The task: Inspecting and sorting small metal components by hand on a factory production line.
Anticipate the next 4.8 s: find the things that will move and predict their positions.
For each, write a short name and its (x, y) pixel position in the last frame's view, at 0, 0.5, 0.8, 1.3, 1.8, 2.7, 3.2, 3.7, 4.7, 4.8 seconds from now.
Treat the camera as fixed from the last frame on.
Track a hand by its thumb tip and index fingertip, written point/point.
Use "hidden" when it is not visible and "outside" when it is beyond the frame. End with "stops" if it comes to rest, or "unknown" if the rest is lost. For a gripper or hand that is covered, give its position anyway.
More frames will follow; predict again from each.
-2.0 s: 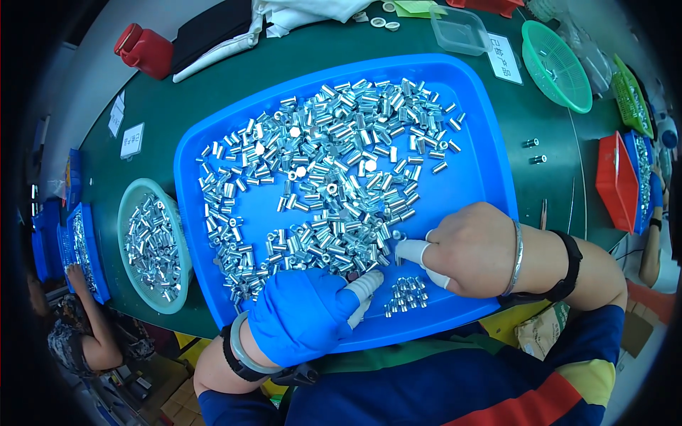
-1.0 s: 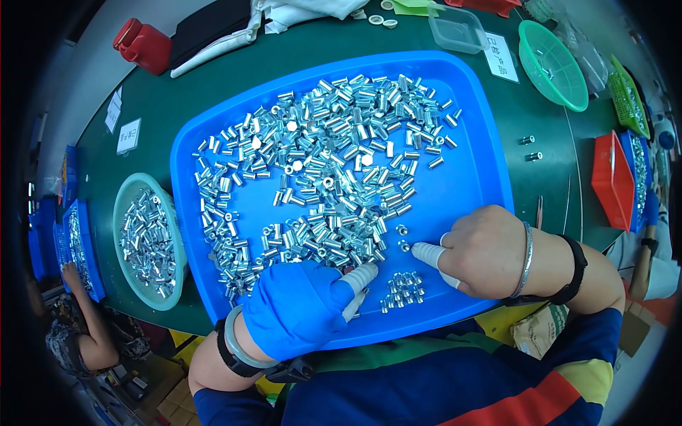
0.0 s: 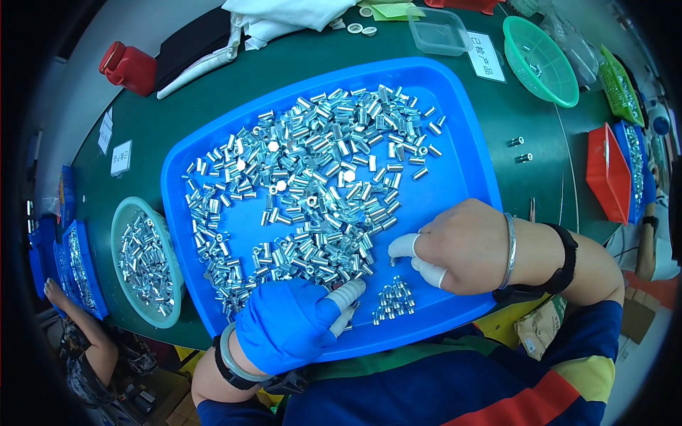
small silver metal sleeve: hidden hidden hidden hidden hidden hidden hidden hidden (478, 309) (492, 258)
right hand: (428, 265)/(401, 250) (429, 276)/(408, 262) (436, 297)/(404, 268) (416, 320)/(382, 280) (394, 325)/(372, 285) (406, 322)/(383, 274) (425, 317)/(405, 279) (400, 318)/(394, 307) (500, 329)/(513, 326) (522, 310)/(532, 305)

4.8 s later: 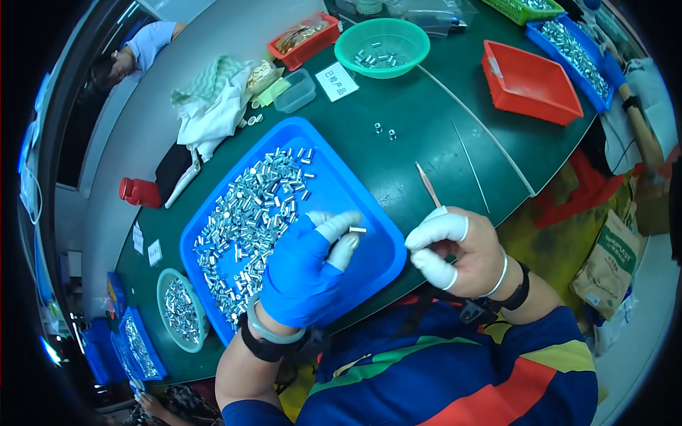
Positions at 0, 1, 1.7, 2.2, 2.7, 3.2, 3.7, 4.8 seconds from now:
metal tweezers: (428, 185) hidden (347, 271) (339, 272) (340, 270) (370, 262) (365, 267) (358, 268)
small silver metal sleeve: (358, 229) (354, 276) (352, 276) (346, 270) (343, 273) (345, 269) (357, 267) (344, 271)
left hand: (355, 247)/(364, 225) (342, 277)/(367, 272) (339, 277)/(367, 268) (336, 273)/(364, 263) (333, 275)/(359, 263) (334, 276)/(359, 264) (348, 273)/(371, 261) (332, 275)/(357, 262)
right hand: (415, 263)/(412, 253) (446, 211)/(433, 203) (381, 286)/(374, 282) (369, 303)/(350, 303) (374, 286)/(364, 287) (398, 279)/(399, 274) (390, 299)/(380, 297) (391, 294)/(386, 295)

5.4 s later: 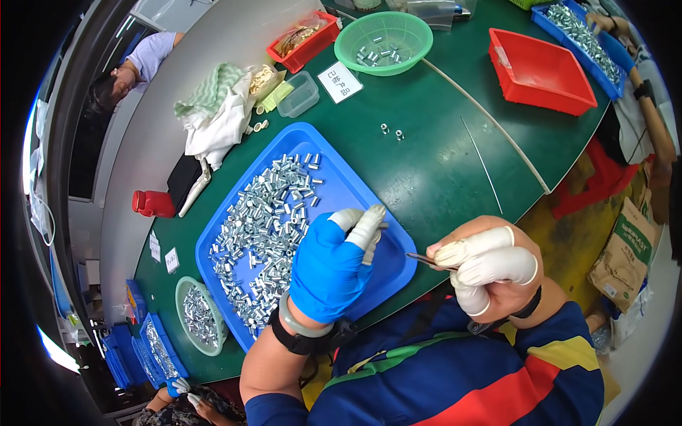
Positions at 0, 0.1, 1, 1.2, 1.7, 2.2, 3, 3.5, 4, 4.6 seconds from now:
metal tweezers: (428, 261) (444, 254) (420, 262) (400, 270) (414, 220) (421, 190) stops
small silver metal sleeve: (383, 225) (380, 228) (357, 260) (355, 263) (327, 272) hidden hidden hidden hidden hidden
bunch of silver metal sleeves: hidden hidden hidden hidden hidden (332, 292) (332, 292) (338, 298) (340, 296) (268, 313)
left hand: (370, 240)/(382, 212) (374, 234)/(396, 206) (350, 270)/(371, 254) (345, 270)/(370, 256) (314, 282)/(335, 264) (258, 302)/(267, 284) (256, 301)/(266, 281) (261, 295)/(269, 274) (263, 291)/(272, 274) (257, 277)/(278, 274)
right hand: (449, 280)/(455, 279) (465, 274)/(470, 271) (440, 274)/(448, 276) (422, 285)/(429, 289) (430, 232)/(415, 233) (422, 231)/(391, 211) (360, 305)/(323, 274) (359, 302)/(334, 291) (357, 291)/(342, 290) (284, 316)/(259, 309)

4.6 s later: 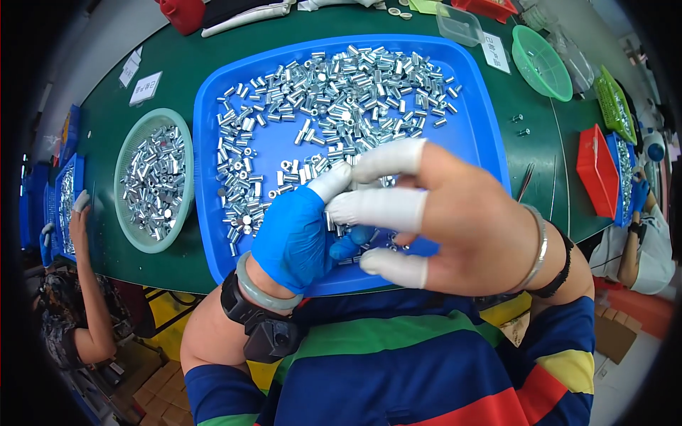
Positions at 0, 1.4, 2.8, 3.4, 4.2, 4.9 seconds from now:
bunch of silver metal sleeves: (341, 226) (346, 207) hidden hidden hidden hidden
pale green basket of metal parts: (153, 180) (153, 180) (153, 180) (138, 191) (152, 182) (154, 181)
left hand: (338, 162)/(378, 175) (339, 168)/(367, 176) (126, 232)/(117, 223) (147, 236)/(142, 213) (155, 232)/(142, 208) (166, 284)/(152, 269)
right hand: (387, 243)/(365, 217) (398, 229)/(384, 213) (389, 256)/(379, 239) (362, 236)/(351, 221) (378, 223)/(362, 206) (389, 212)/(376, 188)

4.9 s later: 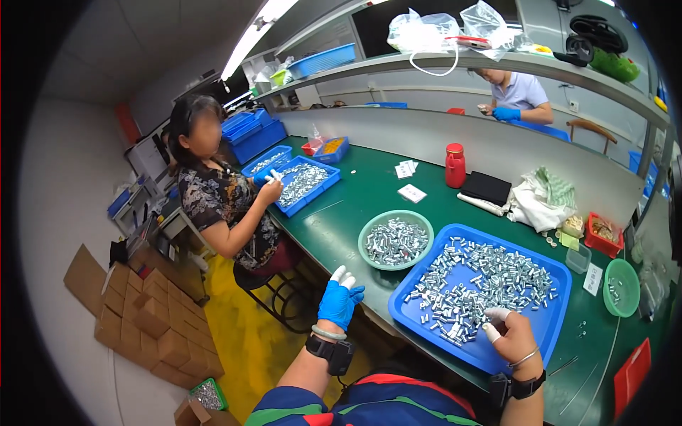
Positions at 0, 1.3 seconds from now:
left hand: (350, 278)/(343, 267) (364, 252)/(363, 247)

